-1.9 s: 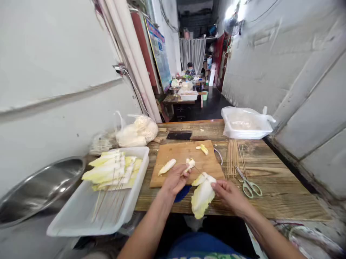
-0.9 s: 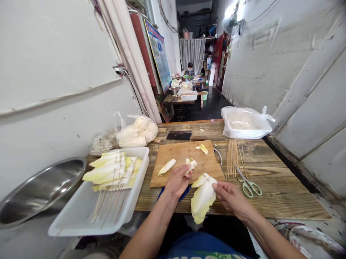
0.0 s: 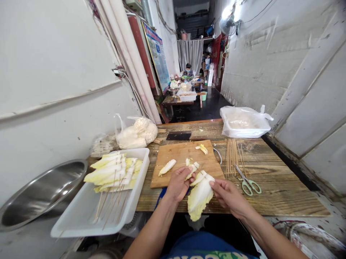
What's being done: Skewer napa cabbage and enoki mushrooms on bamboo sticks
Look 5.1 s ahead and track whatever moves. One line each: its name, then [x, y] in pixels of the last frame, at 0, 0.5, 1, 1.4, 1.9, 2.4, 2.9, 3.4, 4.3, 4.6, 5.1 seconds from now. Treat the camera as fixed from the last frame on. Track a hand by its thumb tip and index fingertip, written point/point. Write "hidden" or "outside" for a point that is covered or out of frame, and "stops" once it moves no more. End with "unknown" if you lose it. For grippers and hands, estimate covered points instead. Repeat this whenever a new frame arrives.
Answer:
bamboo skewer with napa cabbage leaves: [201, 194] [201, 193] [203, 190] [208, 188] [204, 191] [204, 192] [204, 193] [206, 194] [206, 195] [206, 192] [204, 192]
small napa cabbage piece: [193, 170] [197, 178] [198, 176] [203, 173] [199, 177] [199, 177] [199, 178] [199, 179] [199, 179] [199, 177] hidden
small napa cabbage piece: [188, 162] [188, 162] [188, 162] [187, 161] [193, 164] [192, 168] [192, 168] [192, 168] [194, 171] [194, 171] [196, 174]
left hand: [194, 167]/[195, 170] [200, 172]/[200, 173] [198, 171]/[200, 172] [191, 166]/[190, 164] [195, 168]/[195, 167] [194, 168]/[193, 167] [194, 167]/[192, 170] [194, 168]/[192, 170] [198, 171]/[195, 173] [196, 166]/[198, 170] [200, 170]/[199, 172]
right hand: [210, 181]/[214, 191] [209, 182]/[214, 192] [211, 180]/[216, 189] [216, 177]/[220, 186] [210, 180]/[216, 190] [211, 181]/[217, 190] [211, 183]/[217, 191] [212, 183]/[218, 192] [213, 183]/[215, 193] [212, 181]/[219, 190] [210, 180]/[216, 189]

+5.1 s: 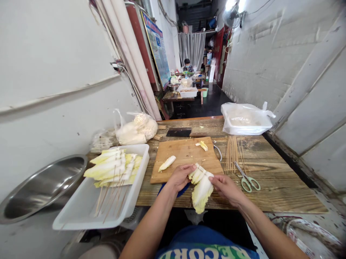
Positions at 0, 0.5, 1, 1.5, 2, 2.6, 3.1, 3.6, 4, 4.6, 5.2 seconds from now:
long pale napa cabbage leaf: [168, 163] [170, 161] [183, 167] [184, 167] [187, 169] [184, 168] [184, 168] [184, 168] [184, 168] [185, 170] [185, 170]
left hand: [199, 167]/[199, 168] [173, 163]/[171, 162] [186, 166]/[187, 165] [187, 166]/[189, 166] [190, 169]/[192, 163] [188, 166]/[189, 164] [188, 166]/[189, 163] [188, 166]/[189, 164] [188, 166]/[190, 163] [190, 170]/[192, 164] [190, 169]/[192, 165]

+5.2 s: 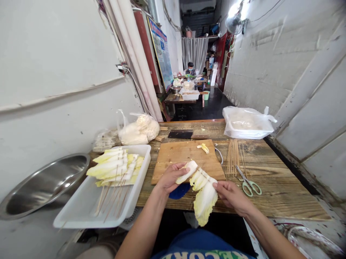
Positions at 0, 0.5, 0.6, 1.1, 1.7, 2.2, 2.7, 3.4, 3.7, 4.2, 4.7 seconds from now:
bamboo skewer with napa cabbage leaves: [205, 196] [206, 196] [207, 196] [206, 196] [206, 192] [197, 160] [191, 162] [192, 165] [192, 166] [190, 166] [188, 166]
long pale napa cabbage leaf: [188, 171] [190, 174] [190, 174] [188, 175] [191, 175] [188, 148] [181, 151] [183, 157] [182, 158] [181, 159] [179, 159]
left hand: [192, 171]/[194, 166] [196, 174]/[197, 169] [196, 174]/[197, 169] [196, 175]/[197, 173] [199, 171]/[200, 170] [179, 159]/[187, 153] [181, 162]/[182, 159] [182, 164]/[185, 163] [183, 162]/[184, 161] [179, 160]/[183, 161] [176, 162]/[180, 161]
right hand: [213, 183]/[220, 193] [215, 183]/[221, 193] [215, 183]/[220, 193] [213, 184]/[218, 195] [213, 180]/[216, 191] [198, 183]/[192, 169] [196, 186]/[189, 183] [196, 184]/[192, 188] stops

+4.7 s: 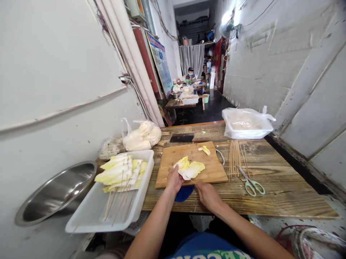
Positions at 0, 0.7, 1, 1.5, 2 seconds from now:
bamboo skewer with napa cabbage leaves: [190, 169] [158, 183] [108, 171] [120, 170] [127, 174]
long pale napa cabbage leaf: [181, 163] [146, 169] [99, 157] hidden hidden
left hand: [178, 165]/[182, 164] [148, 186]/[153, 173] [100, 163]/[107, 162] [118, 156]/[117, 153] [126, 165]/[125, 163]
right hand: [198, 187]/[195, 192] [176, 190]/[178, 193] [117, 184]/[125, 187] [120, 185]/[123, 191] [116, 204]/[121, 207]

